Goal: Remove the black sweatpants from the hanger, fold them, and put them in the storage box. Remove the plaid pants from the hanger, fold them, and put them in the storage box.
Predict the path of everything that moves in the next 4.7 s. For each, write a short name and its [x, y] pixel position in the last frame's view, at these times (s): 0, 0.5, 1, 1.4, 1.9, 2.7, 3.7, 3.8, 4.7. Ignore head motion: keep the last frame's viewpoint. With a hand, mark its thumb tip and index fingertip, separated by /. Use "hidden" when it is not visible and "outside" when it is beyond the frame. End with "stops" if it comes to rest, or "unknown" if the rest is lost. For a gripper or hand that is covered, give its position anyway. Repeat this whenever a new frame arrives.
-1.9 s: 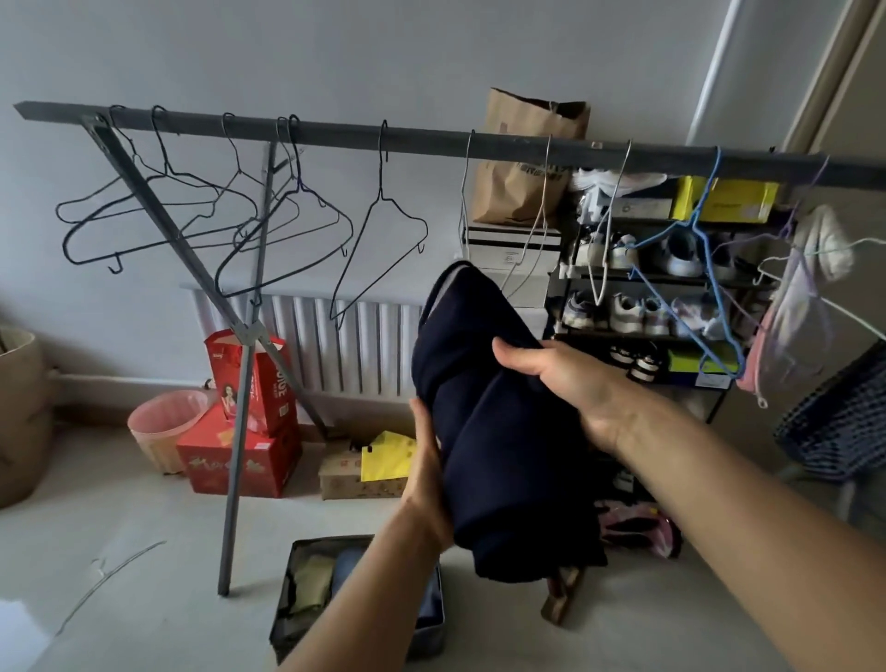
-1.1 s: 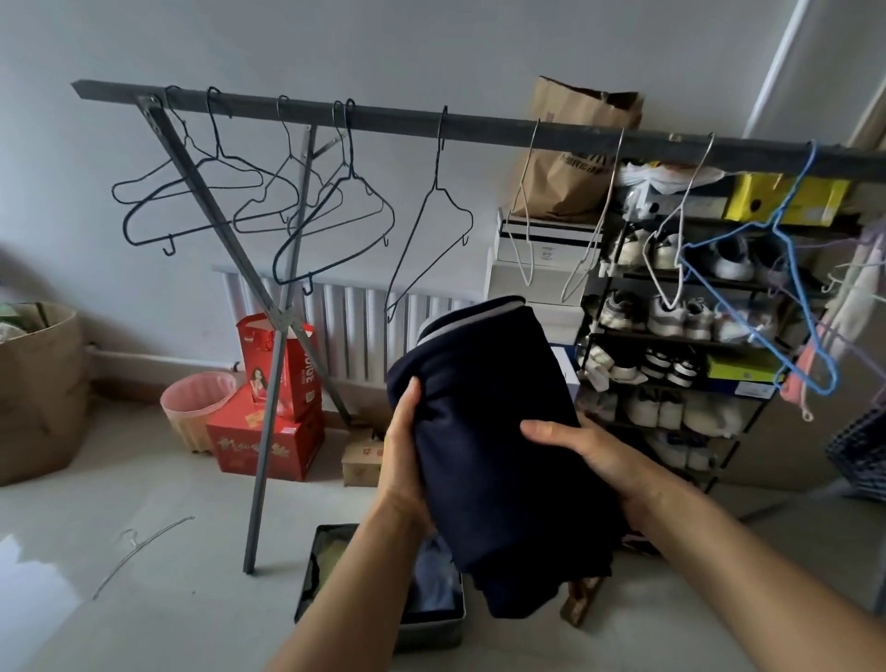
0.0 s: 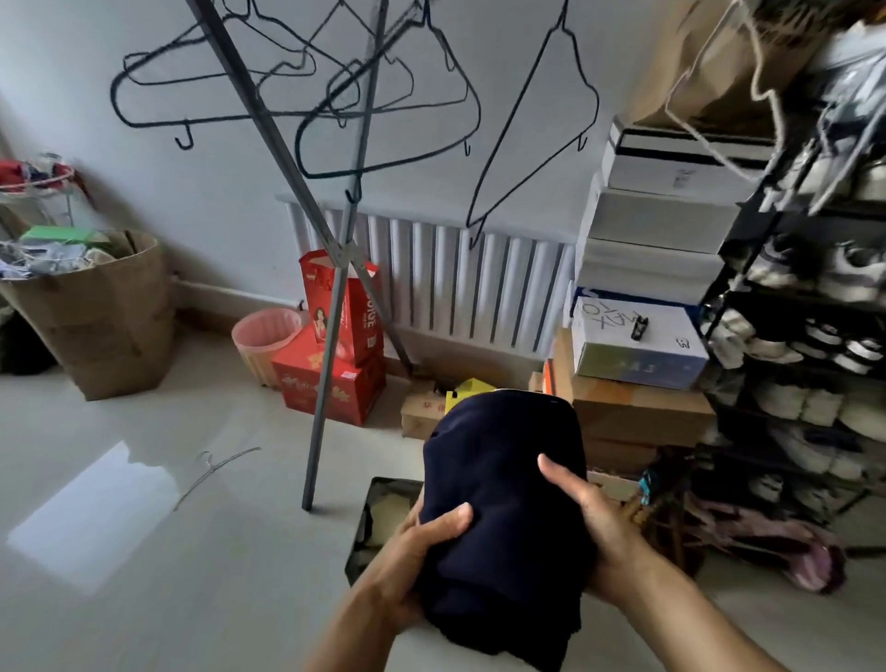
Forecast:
black sweatpants: [505, 524] [486, 544] [491, 567] [487, 557] [489, 540] [489, 554] [497, 549] stops
left hand: [486, 521]/[477, 483] [474, 537]/[470, 519] [483, 579]/[472, 553] [473, 584]/[466, 543] [471, 572]/[467, 537] [466, 573]/[468, 543] [480, 541]/[475, 525] [496, 540]/[492, 524] outside
right hand: [535, 456]/[501, 473] [498, 511]/[493, 520] [498, 551]/[499, 556] [501, 547]/[496, 547] [505, 542]/[516, 524] [471, 535]/[473, 509] [498, 517]/[491, 515] [516, 514]/[509, 513] outside

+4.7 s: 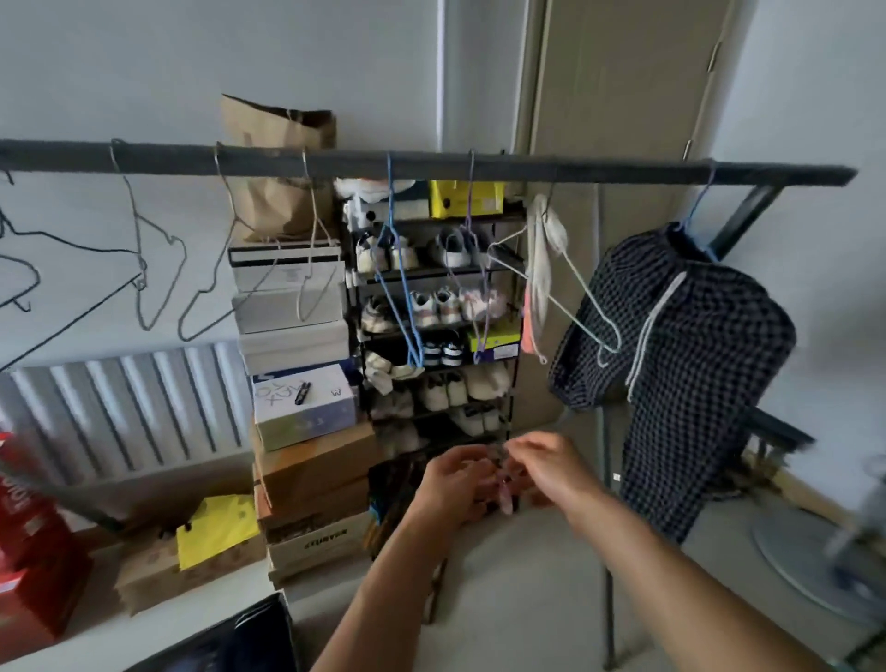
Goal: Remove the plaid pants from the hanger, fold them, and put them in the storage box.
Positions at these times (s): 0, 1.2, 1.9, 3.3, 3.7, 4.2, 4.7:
plaid pants: [685, 363] [707, 348] [706, 424] [602, 468] [634, 451] [626, 483] [343, 489]
blue hanger: [696, 241] [701, 214] [715, 273] [705, 228] [645, 285] [593, 265] [593, 265]
left hand: [488, 467]/[496, 457] [708, 271]/[694, 256] [732, 337]/[724, 323] [594, 363]/[592, 357] [566, 337]/[591, 319] [486, 328]/[500, 296] [126, 312]/[125, 268]
right hand: [508, 445]/[499, 452] [678, 239]/[685, 239] [694, 288]/[692, 292] [709, 188]/[709, 198] [658, 256]/[646, 263] [550, 379]/[532, 364] [379, 292]/[406, 278]

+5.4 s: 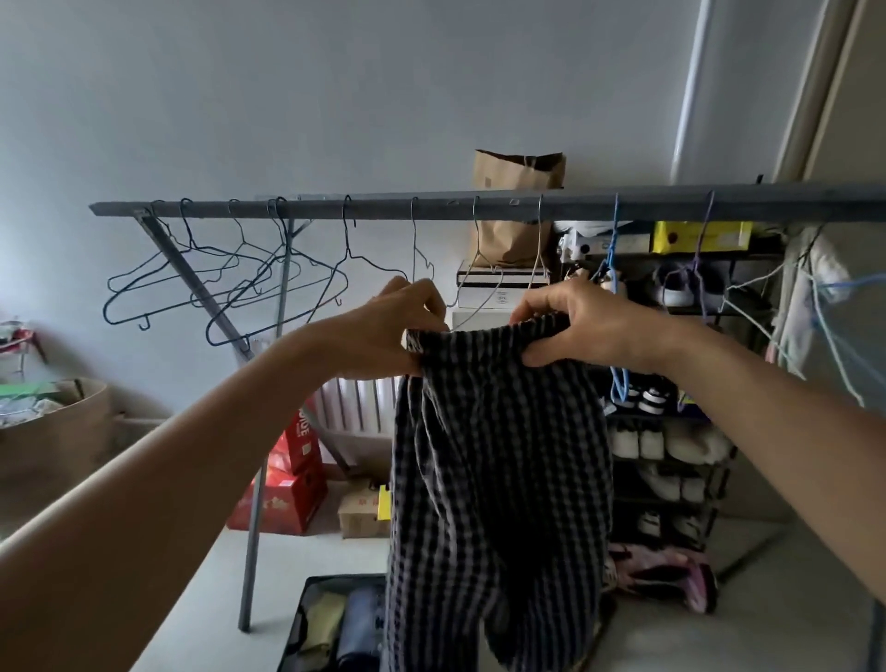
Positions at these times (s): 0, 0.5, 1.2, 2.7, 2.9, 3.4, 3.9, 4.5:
plaid pants: [498, 499] [479, 489] [500, 438] [424, 491] [431, 497] [438, 467] [445, 475] [390, 466]
left hand: [444, 375]/[441, 367] [468, 334]/[483, 331] [446, 365]/[447, 367] [338, 366]/[339, 350] [359, 432]/[352, 370] [353, 405]/[342, 399] [306, 401]/[391, 411] [340, 375]/[370, 404]
right hand: [519, 358]/[506, 339] [502, 348]/[490, 327] [509, 254]/[511, 246] [474, 371]/[492, 356] [491, 410]/[480, 379] [491, 371]/[490, 372] [459, 306]/[445, 310] [461, 366]/[422, 392]

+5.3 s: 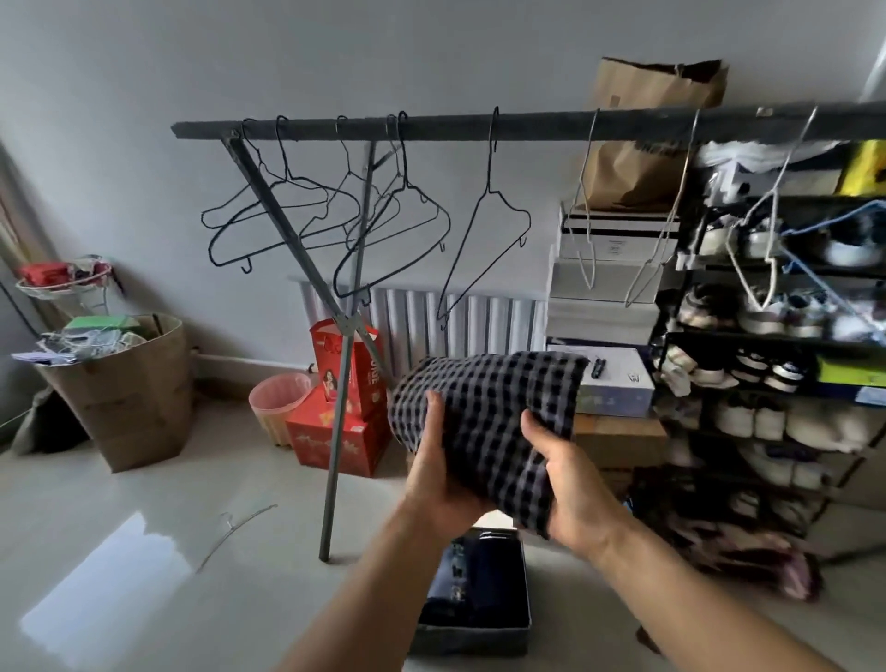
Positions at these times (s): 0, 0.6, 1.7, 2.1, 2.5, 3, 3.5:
plaid pants: [487, 427] [420, 444] [401, 461] [404, 484] [418, 538] [407, 557] [407, 562]
left hand: [441, 391]/[508, 421] [396, 423]/[419, 419] [364, 443]/[374, 445] [393, 498]/[384, 470] [396, 560]/[398, 531] [383, 588]/[390, 553] [388, 585]/[384, 560]
right hand: [516, 412]/[483, 413] [407, 386]/[423, 381] [412, 428]/[407, 434] [404, 481]/[417, 475] [428, 535]/[429, 533] [416, 561]/[419, 553] [406, 562]/[395, 541]

